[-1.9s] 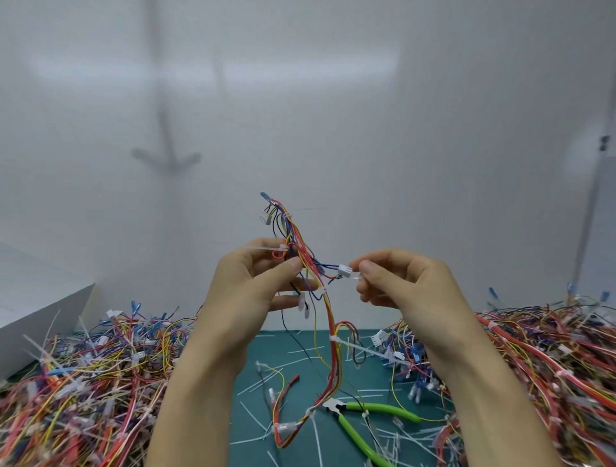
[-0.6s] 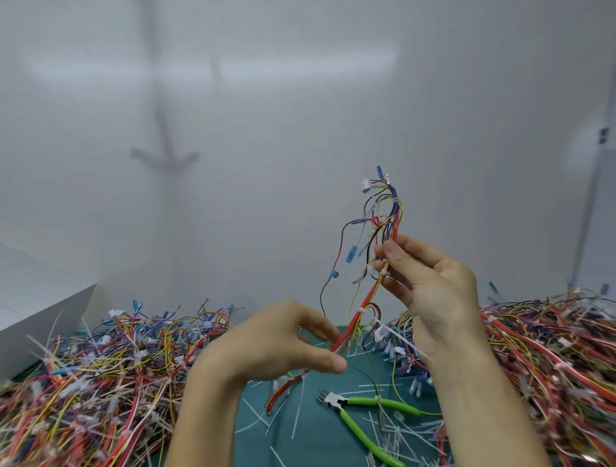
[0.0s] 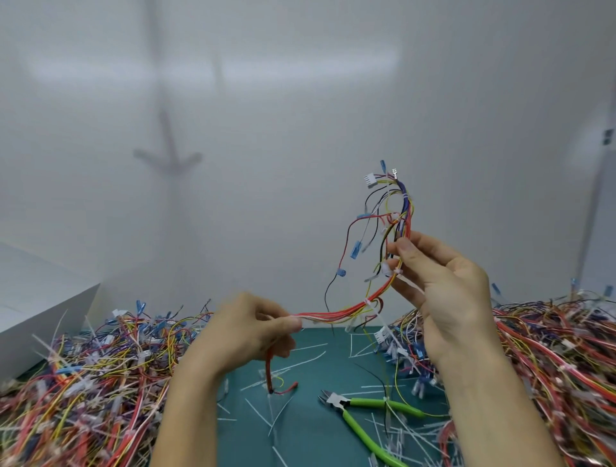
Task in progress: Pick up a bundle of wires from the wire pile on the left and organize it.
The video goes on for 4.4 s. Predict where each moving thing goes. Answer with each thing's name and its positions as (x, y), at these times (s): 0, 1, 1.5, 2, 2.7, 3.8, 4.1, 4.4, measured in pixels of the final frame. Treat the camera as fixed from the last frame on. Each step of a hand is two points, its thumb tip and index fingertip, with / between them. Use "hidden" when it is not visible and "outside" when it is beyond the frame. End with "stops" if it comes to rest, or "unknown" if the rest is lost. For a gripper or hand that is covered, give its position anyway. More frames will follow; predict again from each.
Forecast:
multicolored wire bundle: (373, 299) (343, 261) (344, 262) (356, 259) (357, 264) (293, 307) (286, 314) (284, 321)
left hand: (299, 320)/(296, 333) (263, 249)/(278, 238) (273, 263)/(286, 251) (313, 310)/(317, 349) (279, 313)/(282, 311) (291, 261)/(299, 268) (287, 268)/(289, 280) (288, 273)/(290, 286)
right hand: (396, 241)/(397, 235) (395, 239)/(398, 234) (398, 235)/(403, 226) (402, 230)/(407, 222) (393, 234)/(394, 225) (308, 308)/(308, 305) (372, 360)/(359, 358) (382, 387)/(367, 381)

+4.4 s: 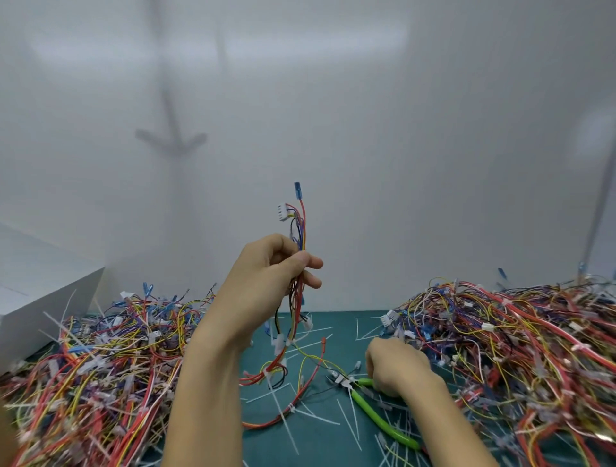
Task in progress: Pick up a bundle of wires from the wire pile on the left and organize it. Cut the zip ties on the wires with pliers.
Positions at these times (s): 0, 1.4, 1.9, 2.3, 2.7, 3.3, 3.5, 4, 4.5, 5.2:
multicolored wire bundle: (297, 300) (293, 295) (308, 286) (317, 282) (311, 280) (312, 280) (312, 280) (313, 282) (309, 283) (320, 268)
green-handled cutting pliers: (368, 398) (383, 231) (364, 229) (365, 251) (356, 280) (358, 283) (360, 283) (364, 285) (366, 285) (368, 256)
left hand: (300, 253)/(303, 266) (281, 235)/(285, 247) (305, 237)/(308, 245) (309, 237)/(318, 238) (300, 232)/(309, 236) (307, 231)/(312, 239) (308, 235)/(315, 239) (313, 238)/(318, 242) (312, 242)/(317, 246) (315, 265)/(317, 223)
right hand: (390, 368)/(374, 362) (384, 242)/(382, 240) (372, 234)/(358, 230) (328, 260)/(353, 271) (326, 257)/(319, 284) (323, 260)/(326, 299) (323, 258)/(326, 299) (324, 257)/(332, 301) (321, 264)/(334, 308) (316, 252)/(326, 271)

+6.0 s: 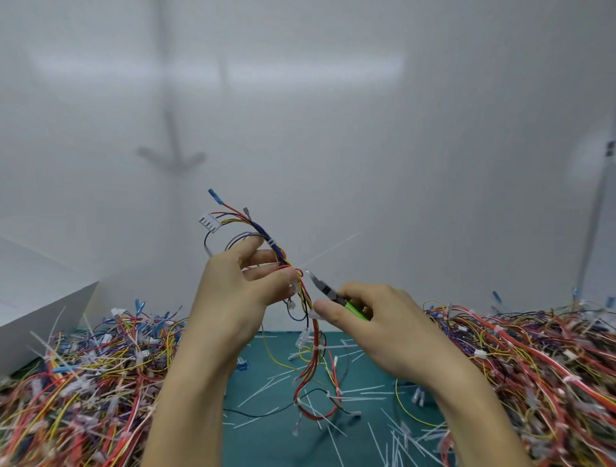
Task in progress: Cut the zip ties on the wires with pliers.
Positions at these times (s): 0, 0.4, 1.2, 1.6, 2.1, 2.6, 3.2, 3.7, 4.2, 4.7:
multicolored wire bundle: (306, 299) (309, 299) (310, 300) (290, 300) (309, 289) (321, 283) (290, 298) (285, 293) (289, 294) (290, 297)
green-handled cutting pliers: (352, 310) (351, 309) (345, 313) (366, 295) (345, 293) (357, 283) (359, 288) (337, 322) stops
left hand: (298, 272)/(294, 246) (304, 277)/(306, 248) (305, 281)/(312, 247) (277, 255)/(286, 239) (287, 252)/(285, 241) (337, 307)/(333, 292) (299, 277)/(301, 265) (284, 267)/(286, 254) (296, 274)/(297, 259) (294, 272)/(294, 258)
right hand: (317, 298)/(343, 322) (313, 295)/(343, 323) (312, 298)/(328, 337) (330, 285)/(332, 299) (304, 302)/(315, 305) (318, 274)/(326, 283) (329, 274)/(329, 282) (306, 295)/(316, 334) (302, 295)/(317, 337) (303, 295)/(318, 342)

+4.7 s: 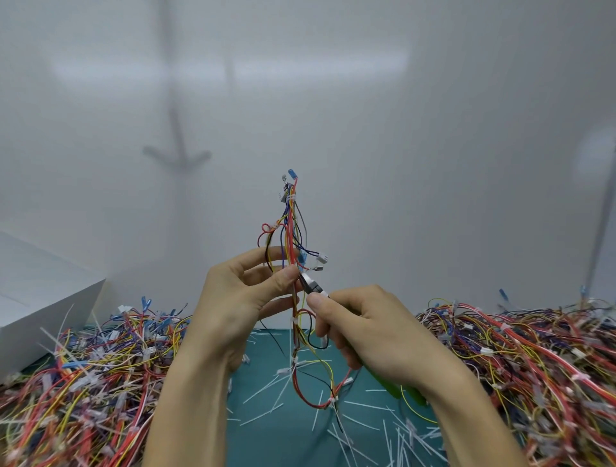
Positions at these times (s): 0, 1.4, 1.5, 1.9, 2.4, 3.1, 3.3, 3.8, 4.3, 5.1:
multicolored wire bundle: (295, 294) (292, 298) (292, 298) (292, 298) (293, 295) (298, 297) (299, 297) (295, 302) (310, 312) (293, 313)
green-handled cutting pliers: (342, 318) (341, 321) (340, 321) (341, 324) (344, 327) (350, 327) (350, 328) (358, 300) (353, 295) (340, 307)
left hand: (299, 269)/(299, 255) (301, 277)/(296, 258) (301, 278)/(294, 260) (302, 282)/(294, 263) (302, 273)/(299, 253) (309, 277)/(305, 256) (307, 277)/(303, 254) (276, 252)/(292, 253) (311, 286)/(310, 252) (295, 278)/(284, 257)
right hand: (308, 292)/(323, 339) (305, 294)/(321, 343) (303, 295)/(320, 344) (304, 300)/(319, 341) (313, 298)/(317, 340) (316, 296)/(323, 342) (316, 295)/(323, 341) (317, 294)/(324, 306) (314, 285)/(313, 283) (308, 291)/(332, 311)

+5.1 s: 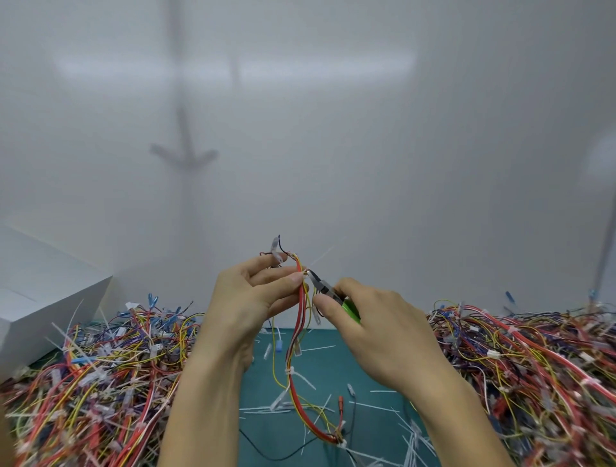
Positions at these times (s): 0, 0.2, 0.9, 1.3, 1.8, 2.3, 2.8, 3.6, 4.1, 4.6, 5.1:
multicolored wire bundle: (300, 313) (301, 313) (300, 316) (301, 312) (299, 317) (322, 314) (326, 313) (313, 304) (315, 306) (318, 300) (343, 333)
green-handled cutting pliers: (347, 307) (348, 307) (348, 310) (352, 308) (358, 301) (365, 288) (367, 297) (345, 314) (345, 314) (361, 310) (378, 291)
left hand: (302, 277)/(291, 257) (302, 278)/(291, 257) (306, 282)/(297, 257) (300, 269)/(289, 245) (291, 264)/(279, 234) (325, 271)/(298, 264) (317, 290)/(293, 266) (305, 284)/(290, 261) (304, 282)/(290, 257) (296, 267)/(284, 257) (347, 322)/(357, 317)
right hand: (316, 291)/(339, 311) (317, 292)/(338, 309) (316, 292)/(333, 316) (332, 266)/(328, 308) (318, 316)/(333, 309) (321, 286)/(342, 285) (332, 275)/(343, 302) (318, 298)/(350, 330) (318, 296)/(359, 325) (324, 318)/(332, 323) (342, 277)/(344, 285)

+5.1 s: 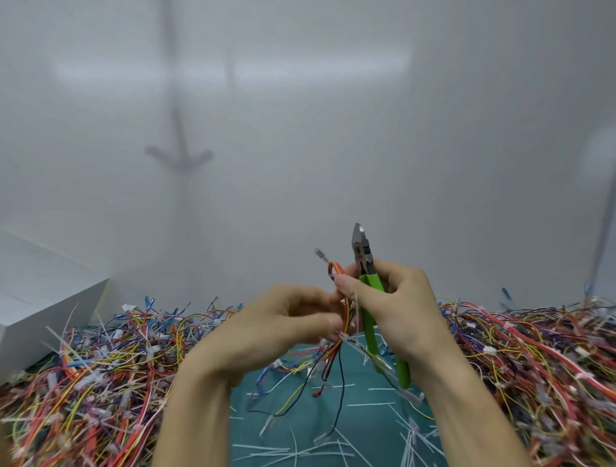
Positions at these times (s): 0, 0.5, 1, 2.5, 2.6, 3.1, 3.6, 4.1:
multicolored wire bundle: (339, 332) (315, 327) (305, 318) (313, 316) (314, 317) (306, 319) (297, 311) (298, 294)
green-handled cutting pliers: (372, 289) (383, 281) (353, 307) (342, 301) (342, 302) (340, 311) (356, 308) (336, 414)
left hand: (342, 321)/(352, 315) (319, 293)/(319, 284) (299, 275)/(297, 262) (309, 279)/(302, 266) (310, 282)/(303, 268) (305, 284)/(303, 269) (290, 286)/(292, 271) (254, 281)/(266, 271)
right hand: (337, 276)/(338, 284) (352, 250)/(347, 269) (322, 299)/(348, 326) (316, 285)/(333, 323) (316, 285)/(331, 330) (311, 285)/(316, 329) (320, 308)/(342, 321) (295, 437)/(322, 433)

